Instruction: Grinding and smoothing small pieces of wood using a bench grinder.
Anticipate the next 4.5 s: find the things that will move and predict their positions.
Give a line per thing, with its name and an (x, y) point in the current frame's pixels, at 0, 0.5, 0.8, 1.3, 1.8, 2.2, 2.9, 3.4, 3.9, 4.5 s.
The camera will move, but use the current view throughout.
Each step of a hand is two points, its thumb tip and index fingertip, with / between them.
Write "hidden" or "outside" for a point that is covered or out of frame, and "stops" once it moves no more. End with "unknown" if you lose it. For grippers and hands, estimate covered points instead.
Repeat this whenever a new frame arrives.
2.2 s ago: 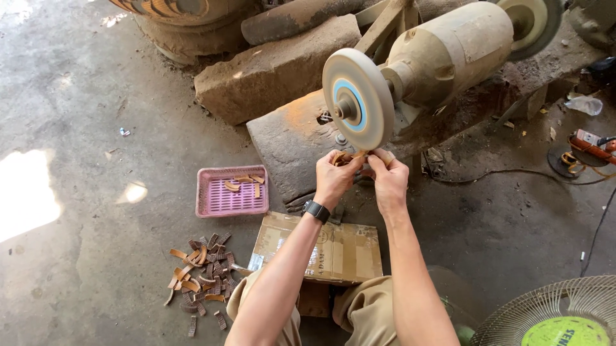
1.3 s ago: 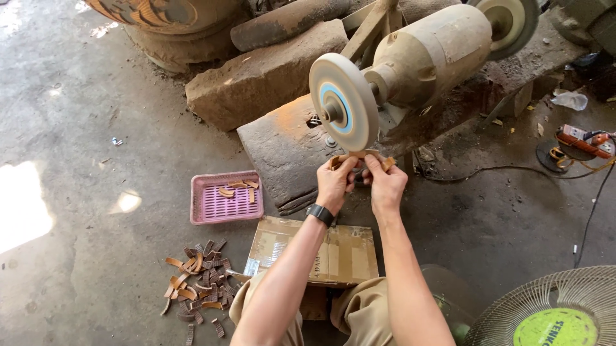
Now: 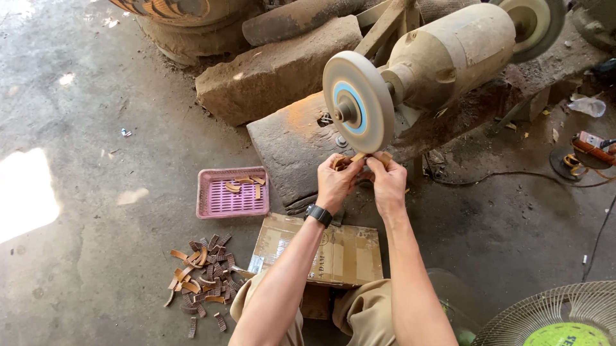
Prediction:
curved wooden strip: (359, 158) (355, 157) (357, 156) (361, 153) (361, 153) (376, 155) hidden hidden hidden hidden
curved wooden strip: hidden hidden hidden hidden hidden (345, 166) (373, 156) (364, 153) (359, 150) (355, 149)
bunch of wooden strips: (383, 159) (375, 159) (378, 158) (386, 157) (384, 156) (387, 160) (403, 162) (389, 163) (380, 161) (377, 160)
left hand: (361, 160)/(353, 164) (354, 164)/(347, 167) (357, 160)/(350, 164) (362, 156)/(355, 158) (361, 156)/(353, 159) (359, 173)/(355, 171) (361, 160)/(364, 163) (364, 163)/(363, 160) (360, 163)/(357, 157) (354, 160)/(352, 157)
right hand: (369, 158)/(363, 150) (363, 161)/(357, 153) (368, 158)/(364, 148) (374, 156)/(370, 145) (374, 156)/(369, 143) (379, 156)/(375, 152) (386, 154)/(385, 153) (373, 157)/(368, 157) (363, 155)/(362, 150) (360, 152)/(359, 147)

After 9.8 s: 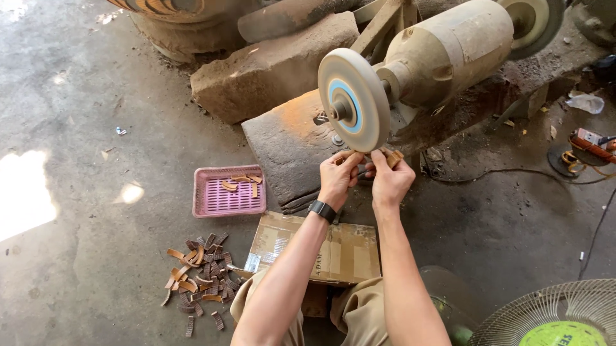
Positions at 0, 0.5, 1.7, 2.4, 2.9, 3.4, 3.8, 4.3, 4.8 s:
curved wooden strip: (365, 153) (343, 154) (350, 154) (351, 158) (356, 159) (355, 154) (348, 150) (355, 156) (350, 156)
bunch of wooden strips: (394, 158) (366, 160) (368, 160) (374, 161) (378, 162) (385, 165) (380, 159) (384, 161) (378, 162)
left hand: (359, 153)/(360, 154) (337, 160)/(331, 153) (346, 162)/(342, 163) (349, 165)/(343, 168) (355, 173)/(343, 160) (346, 156)/(343, 158) (345, 154)/(342, 159) (355, 158)/(350, 159) (350, 159)/(344, 163)
right hand: (374, 150)/(375, 148) (350, 156)/(348, 155) (359, 159)/(355, 150) (361, 160)/(356, 154) (361, 160)/(360, 158) (361, 162)/(362, 157) (362, 150)/(363, 149) (366, 155)/(362, 148) (359, 158)/(357, 149)

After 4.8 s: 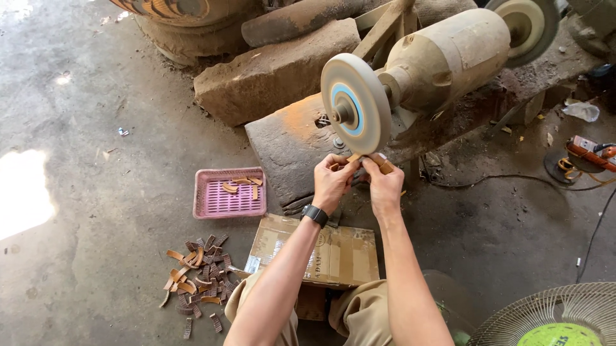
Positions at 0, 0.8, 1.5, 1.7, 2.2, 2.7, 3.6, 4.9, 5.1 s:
curved wooden strip: (355, 158) (359, 157) (366, 160) (347, 169) (367, 166) (378, 153) (373, 152) (367, 153) (363, 154)
bunch of wooden strips: (383, 163) (386, 165) (390, 165) (395, 164) (399, 165) (410, 165) (397, 157) (390, 156) (385, 160)
bunch of wooden strips: (336, 166) (338, 167) (343, 173) (345, 172) (347, 167) (350, 163) (342, 162) (343, 159) (339, 163)
left hand: (356, 161)/(349, 164) (358, 164)/(350, 165) (362, 173)/(355, 168) (350, 162)/(354, 172) (351, 159)/(356, 173) (368, 155)/(371, 159) (363, 157)/(360, 160) (364, 154)/(360, 158) (360, 159)/(355, 164)
right hand: (364, 159)/(362, 150) (371, 161)/(370, 151) (373, 160)/(371, 157) (385, 161)/(381, 157) (373, 168)/(373, 169) (389, 153)/(389, 155) (378, 156)/(376, 148) (372, 154)/(372, 147) (368, 159)/(367, 147)

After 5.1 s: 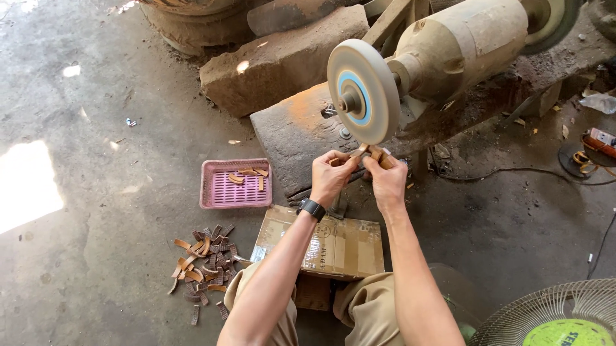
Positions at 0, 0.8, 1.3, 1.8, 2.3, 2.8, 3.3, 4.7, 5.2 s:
bunch of wooden strips: (382, 158) (387, 160) (381, 161) (395, 163) (380, 156) (387, 156) stops
left hand: (357, 157)/(352, 162) (359, 160)/(355, 164) (356, 170)/(346, 157) (355, 154)/(353, 156) (344, 153)/(342, 157) (360, 154)/(356, 155) (357, 155)/(351, 157) (364, 156)/(358, 157) (362, 159)/(356, 159)
right hand: (365, 157)/(365, 145) (368, 161)/(368, 152) (364, 162)/(365, 163) (369, 160)/(374, 160) (360, 149)/(361, 149) (369, 154)/(367, 150) (364, 154)/(363, 150) (372, 156)/(373, 143) (372, 157)/(371, 145)

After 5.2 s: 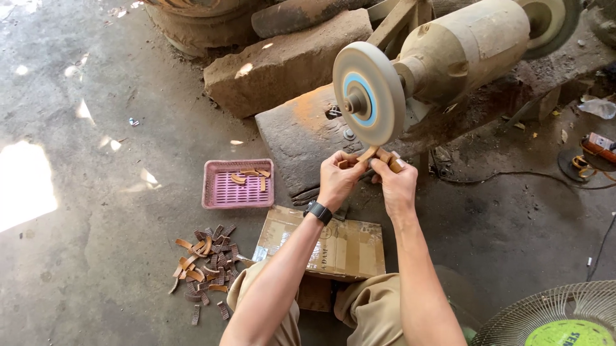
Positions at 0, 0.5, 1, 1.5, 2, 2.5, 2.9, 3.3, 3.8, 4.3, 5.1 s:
curved wooden strip: hidden hidden (367, 178) (365, 162) (359, 150) stops
bunch of wooden strips: (390, 160) (384, 172) (397, 168) (391, 164) (385, 156) (381, 154) stops
bunch of wooden strips: (345, 163) (354, 182) hidden hidden hidden hidden hidden hidden hidden hidden hidden
left hand: (364, 161)/(359, 161) (372, 192)/(364, 183) (363, 171)/(374, 176) (367, 171)/(364, 165) (359, 158)/(357, 156) stops
right hand: (375, 159)/(374, 147) (369, 175)/(383, 181) (379, 168)/(377, 169) (370, 161)/(370, 160) (364, 151)/(363, 148) stops

